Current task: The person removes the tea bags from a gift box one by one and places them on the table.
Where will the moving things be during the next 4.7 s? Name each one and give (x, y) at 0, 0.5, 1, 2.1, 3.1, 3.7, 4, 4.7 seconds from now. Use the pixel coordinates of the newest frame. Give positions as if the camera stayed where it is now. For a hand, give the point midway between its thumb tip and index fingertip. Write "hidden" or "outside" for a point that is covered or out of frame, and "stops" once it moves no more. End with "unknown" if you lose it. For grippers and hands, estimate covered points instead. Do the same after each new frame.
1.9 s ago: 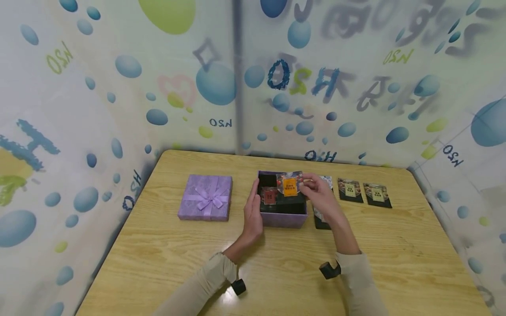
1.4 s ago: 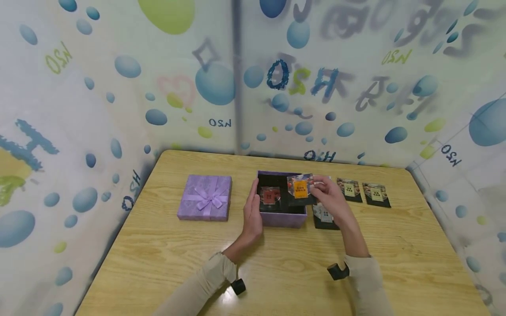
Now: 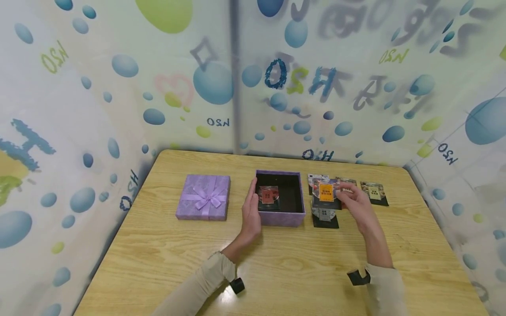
tea bag with orange label: (326, 194) (341, 202) (353, 210) (355, 216) stops
right hand: (333, 189) (347, 196) (359, 205) (365, 210) (346, 202) (325, 193) (311, 189) (292, 184)

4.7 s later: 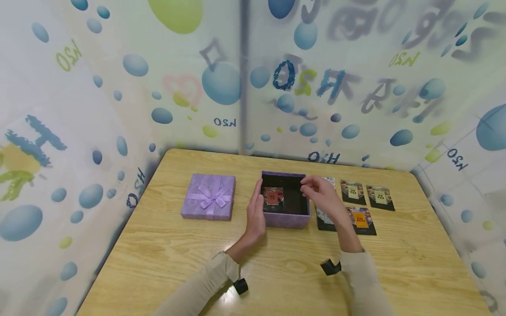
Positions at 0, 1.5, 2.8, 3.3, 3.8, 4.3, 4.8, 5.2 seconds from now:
tea bag with red label: (273, 198) (271, 198) (270, 194) (270, 190) (274, 188) (281, 188) (293, 191) (307, 191)
right hand: (297, 185) (271, 195) (272, 189) (271, 186) (278, 181) (287, 181) (300, 184) (315, 185)

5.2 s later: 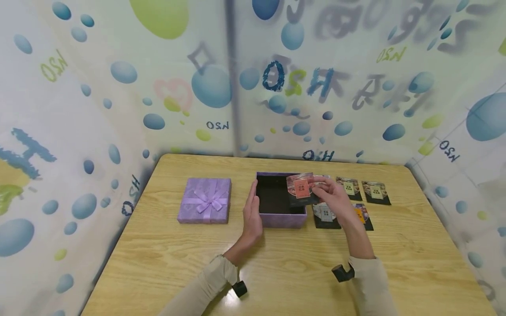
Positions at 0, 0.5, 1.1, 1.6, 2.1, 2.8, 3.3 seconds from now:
tea bag with red label: (302, 190) (317, 189) (341, 190) (372, 198) (382, 209) (387, 217) (386, 218)
right hand: (309, 183) (325, 183) (346, 184) (376, 195) (388, 206) (398, 217) (403, 209)

